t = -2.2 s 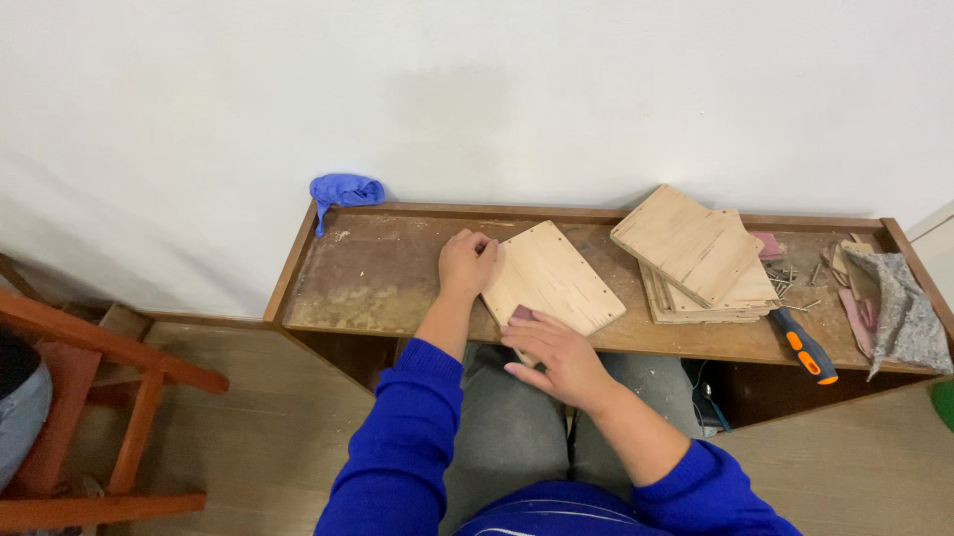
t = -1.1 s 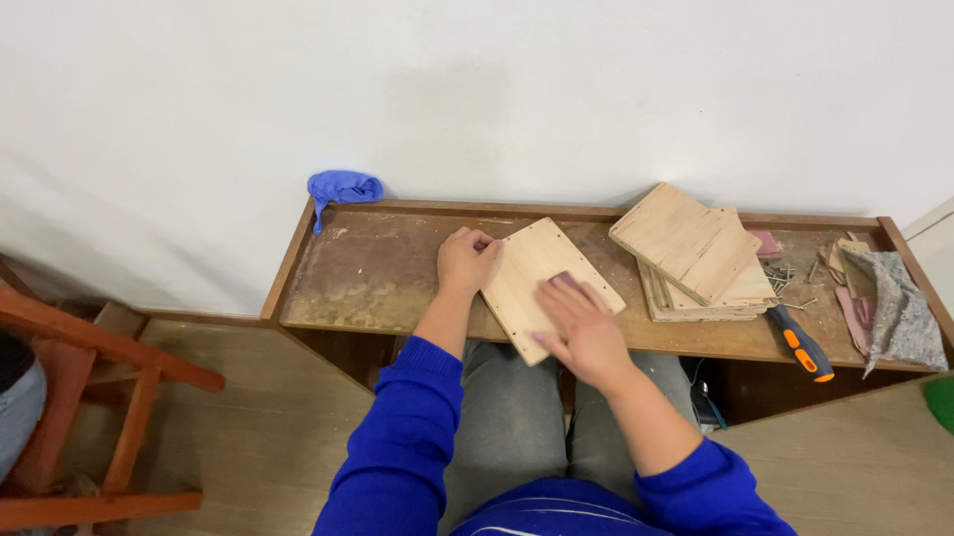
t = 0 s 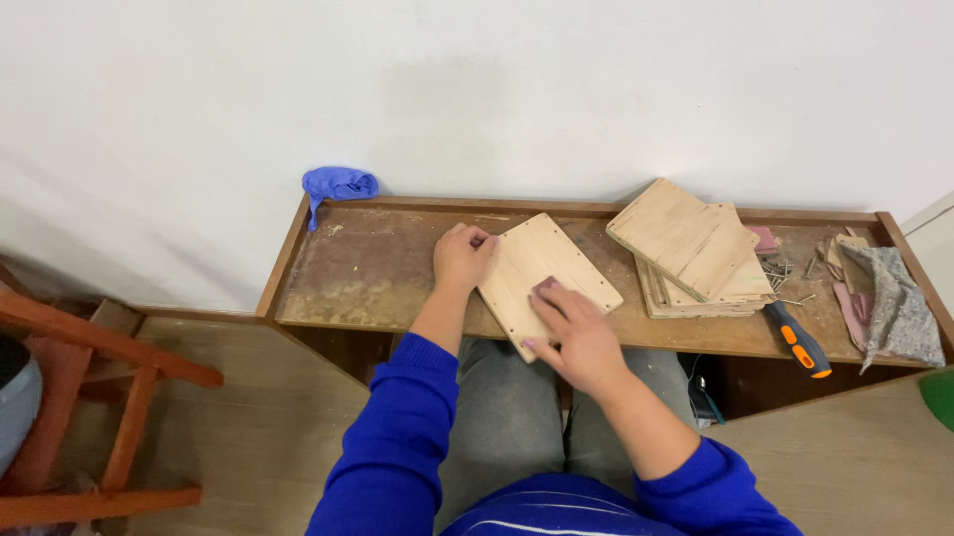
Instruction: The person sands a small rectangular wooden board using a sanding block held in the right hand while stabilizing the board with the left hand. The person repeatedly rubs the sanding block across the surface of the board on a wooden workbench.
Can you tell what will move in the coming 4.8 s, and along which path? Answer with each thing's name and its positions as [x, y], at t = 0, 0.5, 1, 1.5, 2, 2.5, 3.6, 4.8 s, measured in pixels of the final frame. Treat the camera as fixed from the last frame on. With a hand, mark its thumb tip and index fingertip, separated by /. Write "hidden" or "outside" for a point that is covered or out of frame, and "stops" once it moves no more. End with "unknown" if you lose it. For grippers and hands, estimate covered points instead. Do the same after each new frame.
purple sandpaper sanding block: [546, 295] [532, 306] [521, 306] [550, 288] [576, 278] [573, 281] [545, 297] [541, 298]
right hand: [527, 337]/[537, 296] [520, 344]/[529, 306] [511, 358]/[511, 316] [527, 338]/[532, 298] [551, 312]/[564, 277] [550, 312]/[565, 280] [538, 327]/[537, 309] [535, 331]/[536, 306]

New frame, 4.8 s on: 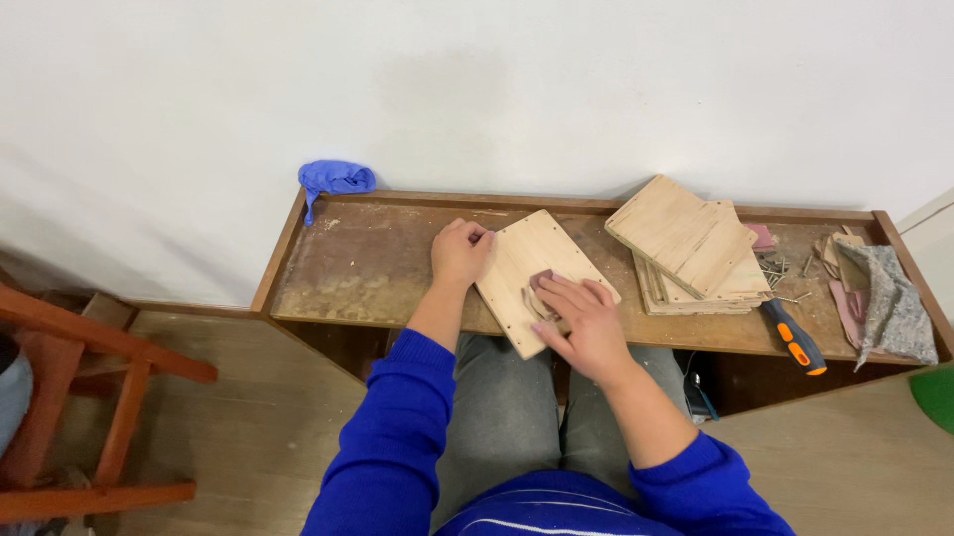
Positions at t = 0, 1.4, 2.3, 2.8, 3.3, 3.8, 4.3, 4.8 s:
purple sandpaper sanding block: [541, 293] [519, 319] [544, 300] [526, 306] [534, 320] [540, 296] [519, 325] [535, 330]
right hand: [534, 326]/[536, 302] [523, 348]/[519, 324] [538, 328]/[534, 312] [522, 340]/[527, 302] [529, 341]/[528, 332] [535, 326]/[538, 305] [521, 350]/[519, 323] [531, 342]/[531, 340]

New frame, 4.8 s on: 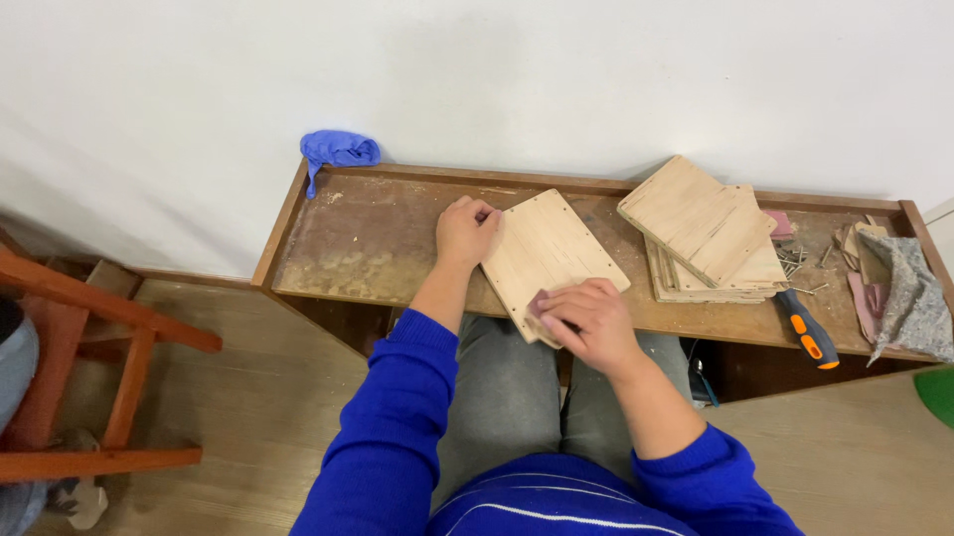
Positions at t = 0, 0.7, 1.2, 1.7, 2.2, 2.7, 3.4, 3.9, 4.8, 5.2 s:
purple sandpaper sanding block: [543, 311] [520, 312] [542, 299] [553, 273] [526, 298] [543, 303] [521, 310] [542, 302] [557, 278] [563, 278]
right hand: [538, 324]/[537, 322] [519, 340]/[518, 314] [536, 318]/[532, 308] [544, 304]/[549, 278] [522, 326]/[527, 293] [537, 317]/[535, 310] [520, 334]/[517, 307] [536, 316]/[535, 307] [546, 300]/[550, 284] [553, 297]/[558, 281]

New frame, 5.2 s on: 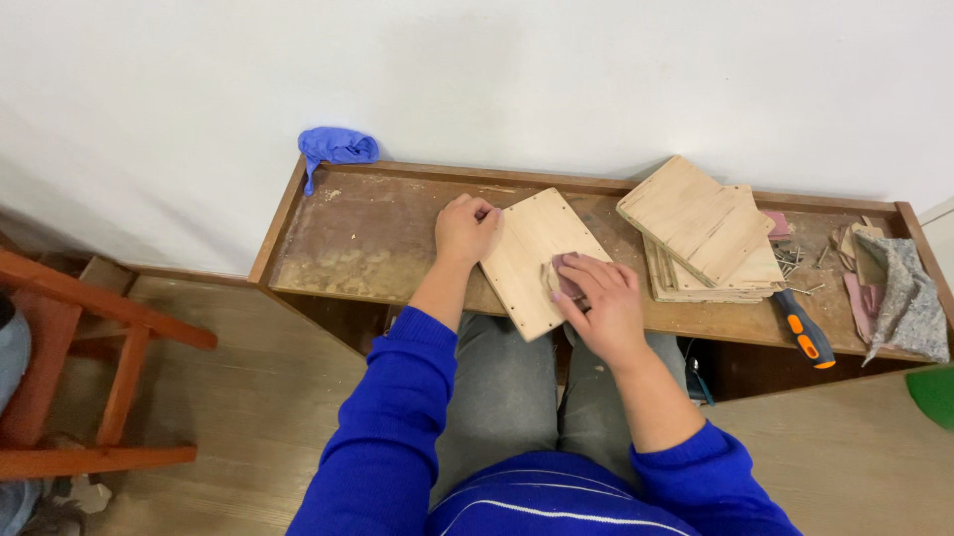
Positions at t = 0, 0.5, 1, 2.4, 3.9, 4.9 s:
purple sandpaper sanding block: [562, 277] [541, 284] [529, 301] [555, 280] [542, 305] [548, 284]
right hand: [552, 297]/[557, 280] [537, 307]/[545, 275] [523, 324]/[524, 298] [548, 296]/[548, 283] [535, 312]/[535, 300] [543, 304]/[550, 274]

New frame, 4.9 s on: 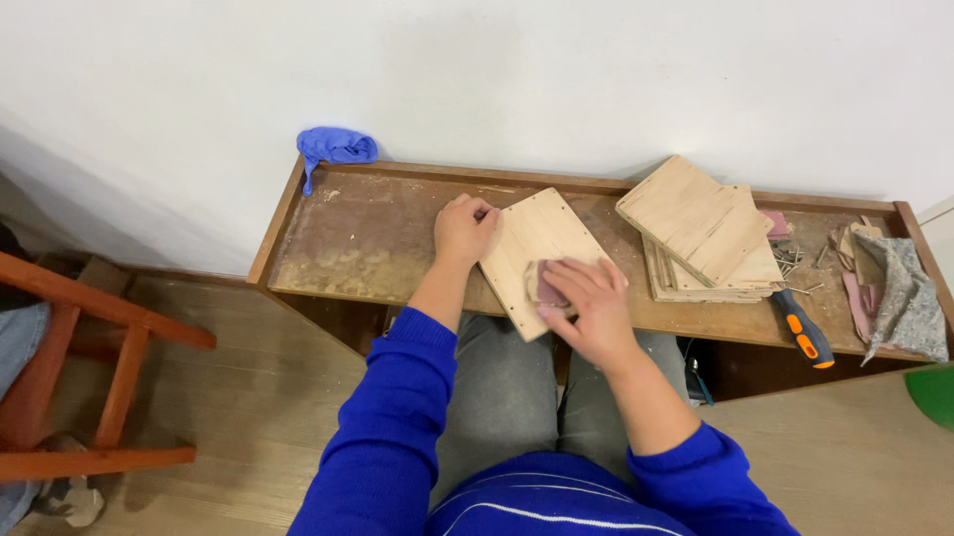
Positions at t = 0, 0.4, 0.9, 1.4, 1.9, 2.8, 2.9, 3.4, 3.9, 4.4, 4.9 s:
purple sandpaper sanding block: [547, 283] [550, 278] [532, 304] [551, 297] [556, 270] [543, 278] [524, 304] [543, 306] [552, 275] [532, 285] [539, 306]
right hand: [543, 303]/[549, 273] [545, 300]/[552, 271] [528, 321]/[531, 292] [548, 303]/[547, 296] [554, 289]/[559, 269] [542, 295]/[550, 268] [523, 317]/[527, 287] [538, 308]/[539, 301] [549, 292]/[553, 278] [533, 308]/[541, 271] [541, 312]/[540, 296]

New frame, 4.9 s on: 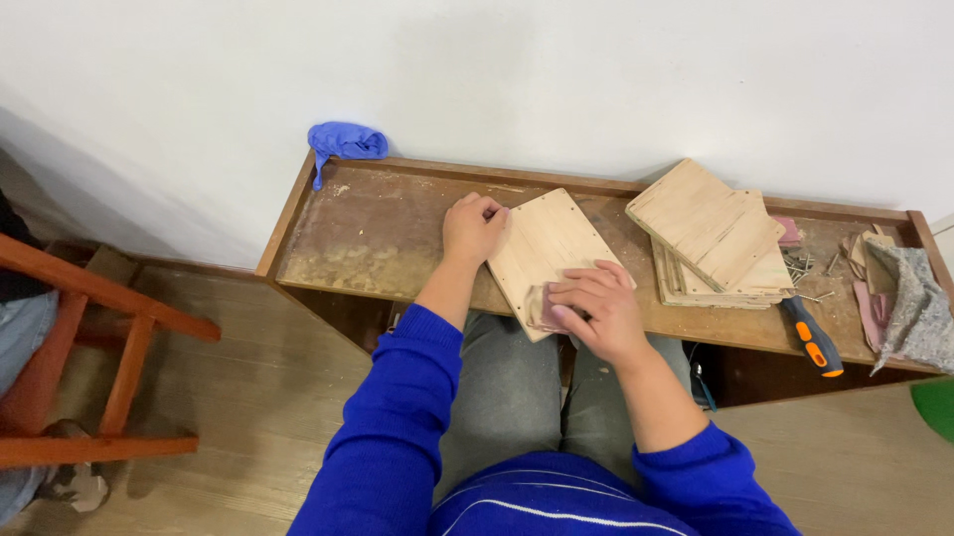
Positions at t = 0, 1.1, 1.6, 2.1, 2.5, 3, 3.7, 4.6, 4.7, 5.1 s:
purple sandpaper sanding block: [547, 307] [539, 289] [535, 314] [553, 296] [544, 313] [559, 275] [563, 290] [553, 267] [525, 298] [532, 283]
right hand: [549, 312]/[548, 297] [548, 303]/[552, 279] [540, 324]/[541, 304] [556, 308]/[555, 297] [546, 314]/[546, 307] [564, 292]/[569, 281] [570, 293]/[573, 294] [566, 295]/[573, 271] [541, 315]/[545, 284] [552, 304]/[556, 274]

